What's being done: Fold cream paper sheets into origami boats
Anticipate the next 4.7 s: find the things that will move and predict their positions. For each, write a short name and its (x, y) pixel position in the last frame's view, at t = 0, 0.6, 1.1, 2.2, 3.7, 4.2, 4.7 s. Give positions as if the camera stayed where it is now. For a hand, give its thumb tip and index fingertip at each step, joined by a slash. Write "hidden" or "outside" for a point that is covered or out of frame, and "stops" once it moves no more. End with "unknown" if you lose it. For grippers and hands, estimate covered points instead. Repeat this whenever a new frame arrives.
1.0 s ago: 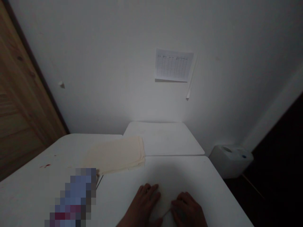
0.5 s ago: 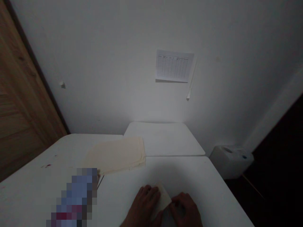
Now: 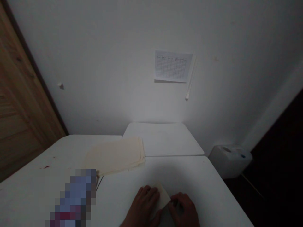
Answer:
left hand: (157, 212)/(161, 196) (158, 209)/(161, 195) (159, 214)/(161, 196) (154, 209)/(163, 188) (154, 208)/(162, 192) (153, 204)/(162, 193) (152, 204)/(160, 192)
right hand: (171, 203)/(171, 204) (170, 202)/(170, 204) (176, 200)/(171, 198) (173, 201)/(162, 187) (174, 207)/(173, 207) (170, 195)/(160, 187) (167, 202)/(157, 183)

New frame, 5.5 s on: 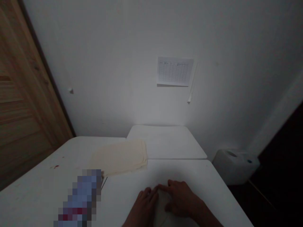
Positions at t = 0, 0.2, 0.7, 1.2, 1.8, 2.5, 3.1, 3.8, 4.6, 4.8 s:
left hand: (147, 212)/(160, 193) (147, 211)/(159, 194) (142, 215)/(155, 200) (136, 218)/(148, 203) (151, 208)/(159, 199) (153, 207)/(164, 193) (152, 207)/(162, 197) outside/(159, 210) (155, 218)/(157, 216) unknown
right hand: (167, 213)/(158, 187) (166, 213)/(159, 186) (167, 214)/(159, 186) (167, 214)/(159, 186) (165, 212)/(162, 185) (171, 209)/(171, 212) (169, 205)/(163, 203) (169, 205)/(159, 190) (169, 214)/(167, 213) (169, 213)/(167, 216)

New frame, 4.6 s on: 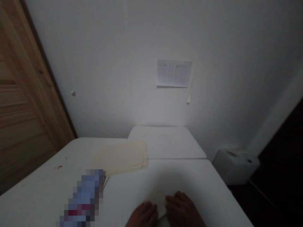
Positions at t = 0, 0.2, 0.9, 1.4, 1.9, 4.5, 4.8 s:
right hand: (170, 213)/(167, 212) (169, 212)/(168, 214) (173, 209)/(170, 212) (173, 204)/(169, 202) (172, 200)/(170, 197) (161, 213)/(159, 210) (183, 212)/(174, 208)

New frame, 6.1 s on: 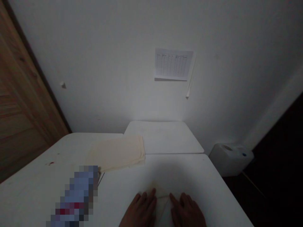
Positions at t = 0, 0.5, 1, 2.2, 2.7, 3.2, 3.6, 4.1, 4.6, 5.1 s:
left hand: (148, 214)/(157, 201) (150, 201)/(155, 200) (146, 198)/(148, 199) (139, 198)/(143, 198) (144, 206)/(157, 199) (139, 214)/(156, 199) (140, 213)/(158, 199) (139, 215)/(157, 201) (139, 214)/(157, 200) (138, 211)/(156, 199)
right hand: (175, 207)/(170, 195) (170, 194)/(167, 195) (169, 195)/(168, 199) (169, 192)/(165, 185) (169, 193)/(164, 185) (169, 192)/(165, 188) (167, 206)/(158, 200) (172, 209)/(163, 197) (174, 202)/(171, 200) (164, 203)/(159, 200)

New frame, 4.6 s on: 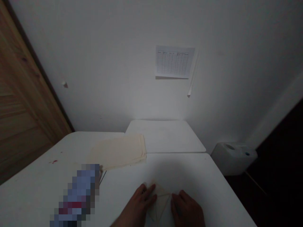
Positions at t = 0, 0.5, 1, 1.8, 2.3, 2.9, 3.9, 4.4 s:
folded cream paper sheet: (160, 199) (158, 198) (154, 200) (158, 196) (158, 198) (162, 199) (157, 192) (159, 193)
left hand: (141, 212)/(158, 198) (140, 208)/(157, 197) (130, 210)/(141, 201) (148, 199)/(158, 189) (150, 196)/(158, 192) (156, 189)/(158, 187) (147, 195)/(149, 189) (146, 190)/(149, 191)
right hand: (176, 200)/(173, 198) (165, 201)/(160, 198) (165, 201)/(160, 197) (164, 201)/(160, 197) (165, 201)/(159, 194) (175, 205)/(169, 200) (170, 193)/(167, 188) (172, 188)/(171, 191)

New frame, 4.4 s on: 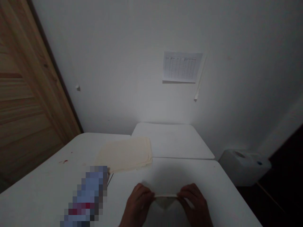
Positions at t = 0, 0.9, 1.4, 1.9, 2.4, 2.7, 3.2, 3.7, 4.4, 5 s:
left hand: (153, 196)/(156, 198) (152, 197)/(156, 197) (150, 197)/(155, 189) (149, 198)/(156, 188) (152, 193)/(154, 201) (153, 192)/(154, 201) (152, 192)/(157, 197) (160, 213)/(166, 203) stops
right hand: (180, 196)/(179, 199) (175, 198)/(173, 199) (177, 200)/(171, 188) (178, 201)/(174, 194) (179, 197)/(175, 198) (180, 195)/(177, 201) (178, 199)/(174, 202) (178, 201)/(172, 199) (175, 202)/(171, 203) (172, 206)/(170, 209)

